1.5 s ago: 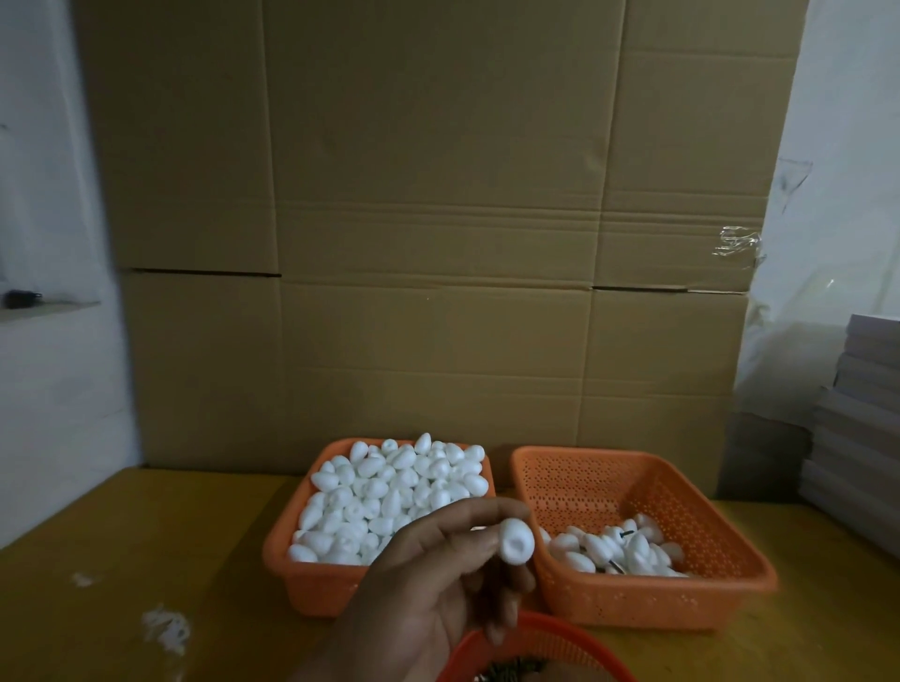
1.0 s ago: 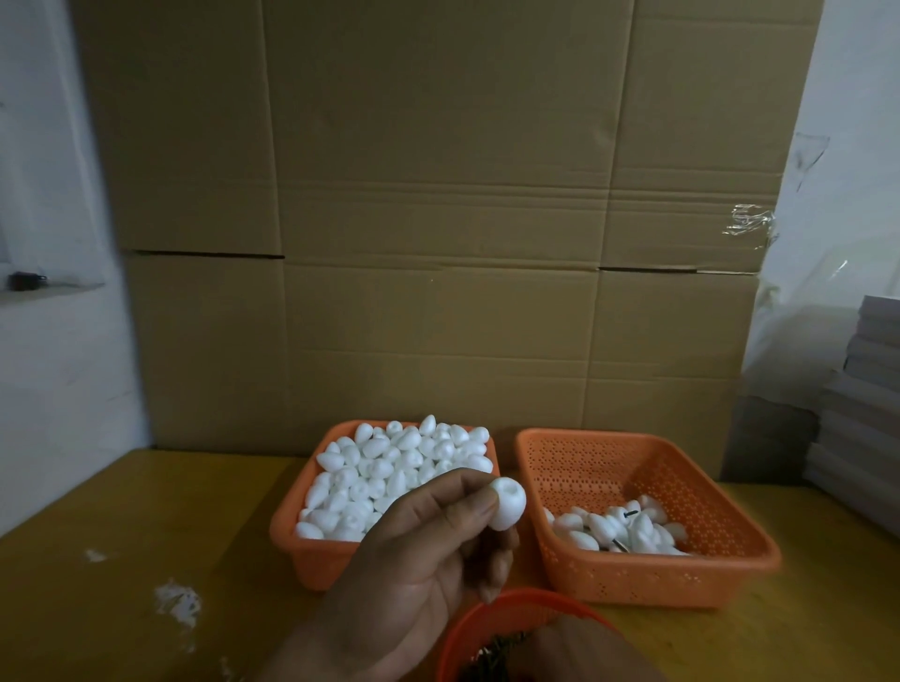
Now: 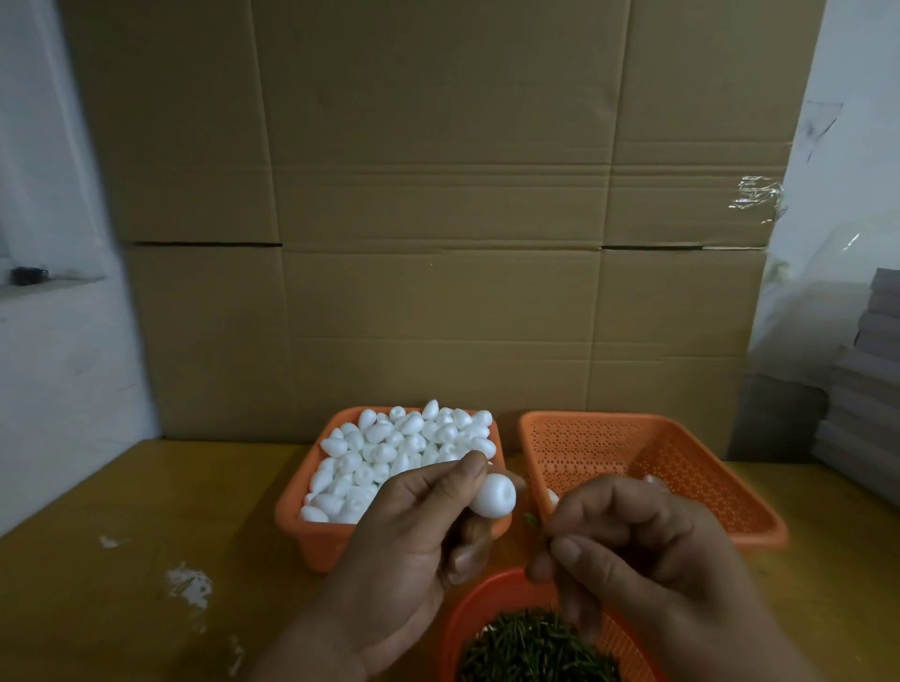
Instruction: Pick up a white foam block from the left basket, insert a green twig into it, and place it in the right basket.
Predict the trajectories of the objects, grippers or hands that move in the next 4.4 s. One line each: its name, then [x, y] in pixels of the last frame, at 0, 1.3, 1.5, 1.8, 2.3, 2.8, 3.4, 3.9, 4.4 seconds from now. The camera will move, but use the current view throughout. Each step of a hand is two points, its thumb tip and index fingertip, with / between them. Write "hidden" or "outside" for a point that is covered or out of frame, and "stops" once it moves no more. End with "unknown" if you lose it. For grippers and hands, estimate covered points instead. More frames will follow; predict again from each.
white foam bud: [492, 495] [499, 518] [496, 519] [496, 521] [504, 525] [514, 495] [510, 501] [608, 464] [618, 490]
left hand: [494, 456]/[526, 494] [505, 465]/[497, 521] [490, 469]/[491, 512] [496, 467]/[491, 519] [509, 476]/[507, 522] [532, 510]/[533, 492] [529, 500]/[533, 519] [472, 479]/[496, 478] [436, 467]/[453, 470]
right hand: [552, 545]/[546, 530] [547, 559]/[536, 529] [527, 550]/[533, 530] [524, 554]/[529, 536] [515, 548]/[517, 543] [516, 543]/[513, 548] [512, 545]/[500, 558] [621, 475]/[634, 505] [630, 502]/[641, 500]

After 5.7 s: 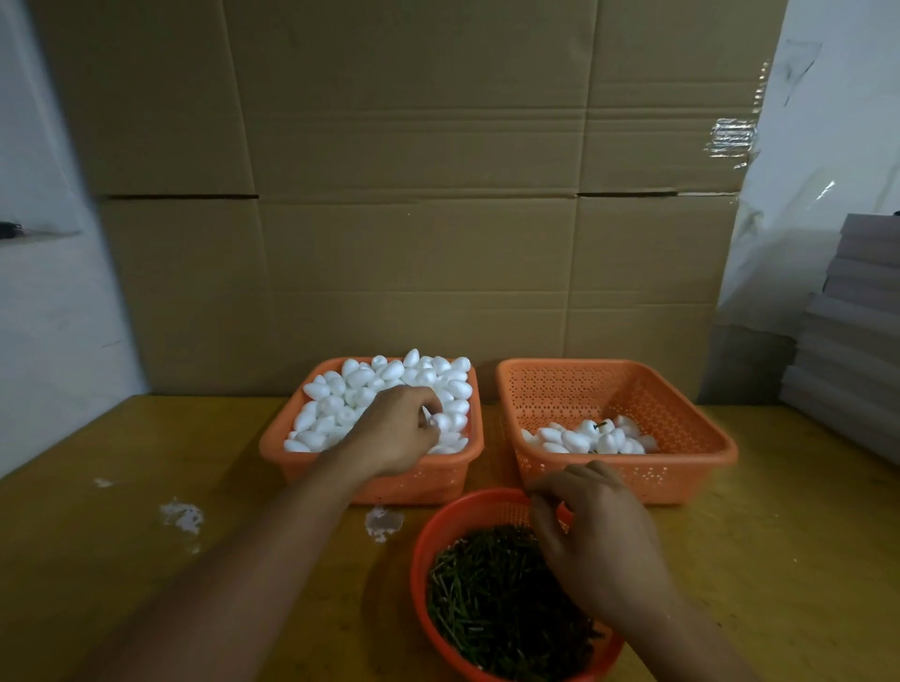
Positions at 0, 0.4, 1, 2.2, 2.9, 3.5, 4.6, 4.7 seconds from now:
white foam bud: [427, 416] [435, 430] [456, 490] [439, 486] [438, 489] [444, 496] [449, 489] [452, 486]
left hand: [438, 421]/[440, 421] [441, 435]/[436, 435] [465, 503]/[474, 472] [436, 478]/[454, 496] [434, 467]/[458, 481] [442, 476]/[461, 499] [455, 504]/[467, 489] [457, 502]/[471, 487]
right hand: [532, 500]/[520, 494] [521, 501]/[508, 488] [502, 527]/[489, 513] [489, 558]/[504, 581] [483, 517]/[487, 508] [470, 518]/[469, 515] [454, 522]/[451, 533] [455, 519]/[452, 529]

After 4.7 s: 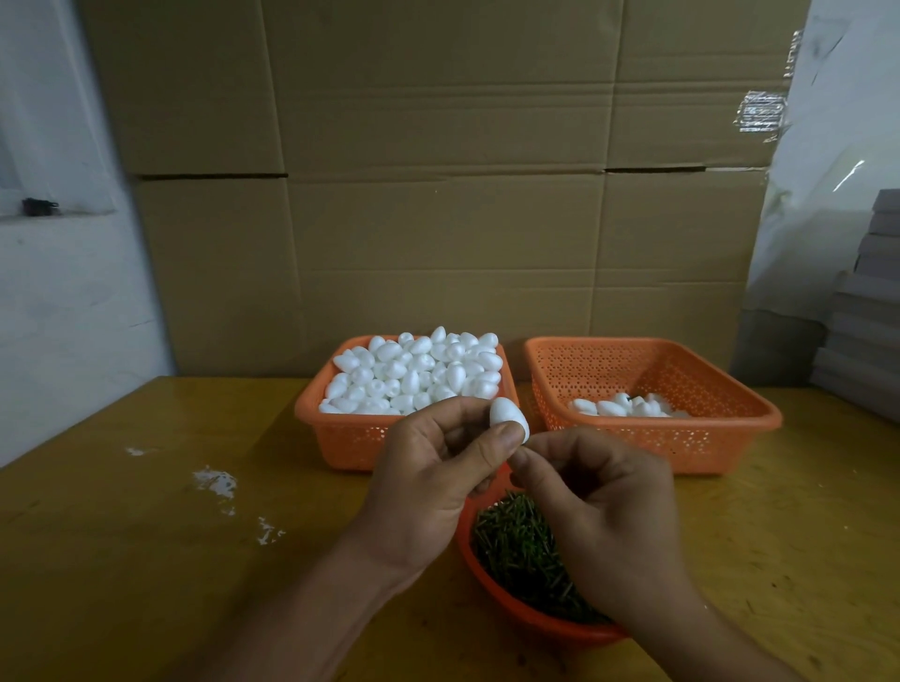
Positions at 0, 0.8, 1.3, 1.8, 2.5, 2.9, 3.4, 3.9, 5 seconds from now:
white foam bud: [509, 419] [609, 359] hidden hidden hidden hidden hidden hidden hidden
white foam bud: hidden hidden hidden hidden hidden hidden hidden [488, 439] [506, 457]
left hand: [517, 431]/[527, 422] [502, 447]/[505, 433] [486, 437]/[463, 462] [445, 433]/[445, 423] [466, 393]/[445, 336] [461, 407]/[457, 337] [468, 368]/[466, 367] [484, 439]/[502, 413] [514, 463]/[513, 451]
right hand: [512, 453]/[511, 459] [618, 363]/[623, 394] [620, 397]/[634, 405] [610, 405]/[614, 446] [584, 467]/[572, 475] [576, 472]/[565, 485] [577, 476]/[564, 485] [569, 499]/[548, 441] [548, 530]/[543, 537]

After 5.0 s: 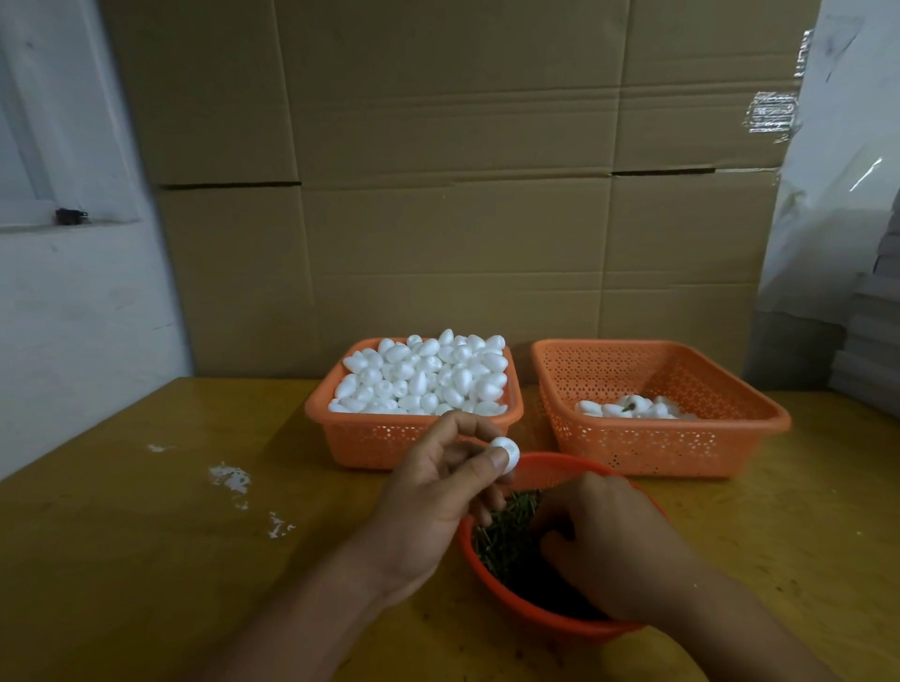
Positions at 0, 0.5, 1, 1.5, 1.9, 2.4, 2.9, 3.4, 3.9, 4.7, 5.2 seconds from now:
white foam bud: [503, 454] [487, 448] [478, 452] [489, 462] [496, 470] [508, 450] [511, 446] [504, 443] [541, 400] hidden hidden
left hand: [511, 460]/[511, 448] [489, 426]/[511, 442] [474, 416]/[483, 464] [486, 425]/[495, 473] [500, 437]/[503, 474] [514, 455]/[528, 456] [521, 449]/[525, 470] [521, 446]/[522, 475] [509, 445]/[520, 418] [502, 460]/[488, 475] [504, 466]/[498, 483]
right hand: [548, 528]/[543, 535] [528, 496]/[554, 516] [530, 481]/[515, 474] [516, 489]/[512, 488] [512, 495]/[503, 490] [520, 483]/[517, 482] [511, 488]/[496, 505] [510, 481]/[493, 476] [548, 426]/[534, 440] [608, 397]/[633, 408] [621, 386]/[643, 412]

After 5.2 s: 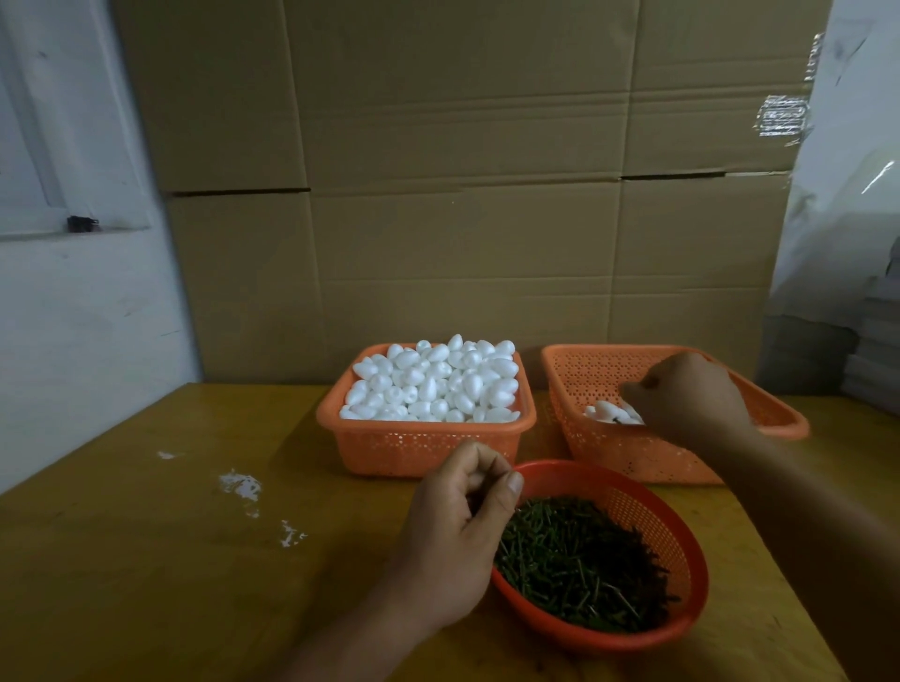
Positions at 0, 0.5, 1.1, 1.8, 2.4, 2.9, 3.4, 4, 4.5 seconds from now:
white foam bud: hidden hidden hidden hidden [494, 408] [523, 474] [538, 477] [518, 459] [513, 464]
left hand: [522, 475]/[517, 492] [453, 446]/[476, 440] [469, 369]/[458, 370] [474, 375]/[463, 355] [498, 409]/[502, 386] [522, 490]/[549, 458] [551, 484]/[554, 459] [513, 451]/[528, 454] [509, 441]/[533, 453]
right hand: [635, 392]/[658, 418] [610, 467]/[579, 450] [596, 482]/[577, 457] [592, 493]/[578, 473] [579, 516]/[562, 477] [550, 535]/[575, 549] [554, 552]/[571, 564] [557, 541]/[536, 510] [557, 515]/[566, 411]

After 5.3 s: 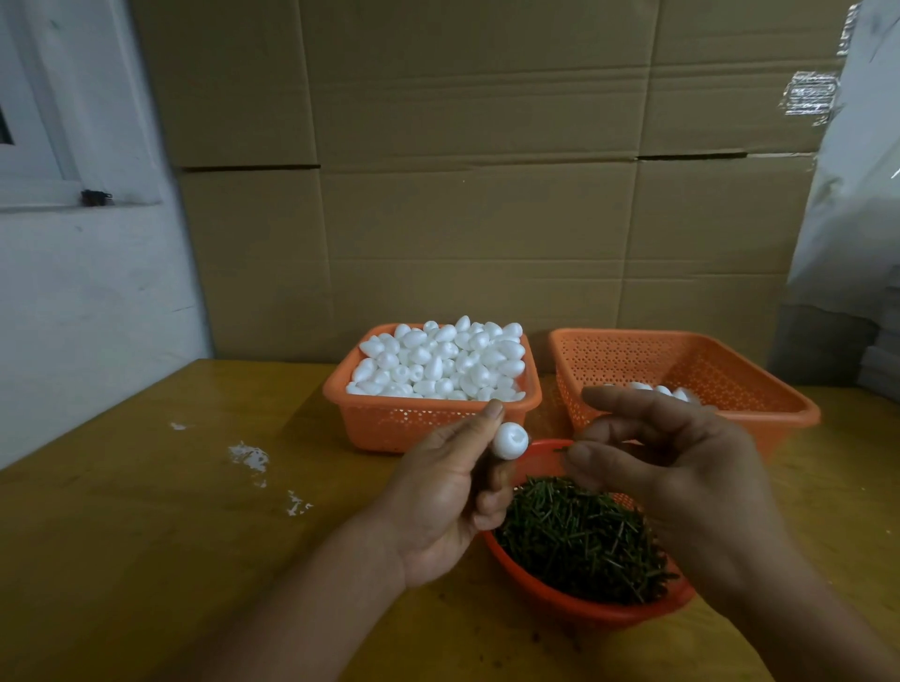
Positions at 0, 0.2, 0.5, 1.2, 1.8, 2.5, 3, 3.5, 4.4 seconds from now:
white foam bud: [509, 440] [511, 446] [517, 456] [521, 462] [531, 429] [526, 433] [528, 422] [574, 373] hidden
green twig: [561, 451] [548, 448] [538, 455] [534, 467] hidden hidden hidden hidden hidden
left hand: [509, 407]/[521, 448] [511, 408]/[515, 458] [518, 412]/[530, 467] [530, 424]/[535, 464] [544, 436]/[552, 434] [547, 435]/[547, 454] [545, 426]/[552, 444] [553, 440]/[549, 387] [555, 470]/[567, 491]
right hand: [582, 463]/[585, 395] [572, 470]/[570, 405] [548, 474]/[557, 421] [531, 479]/[533, 446] [542, 463]/[540, 461] [537, 465]/[530, 468] [542, 458]/[532, 470] [581, 406]/[573, 414] [655, 376]/[667, 382]

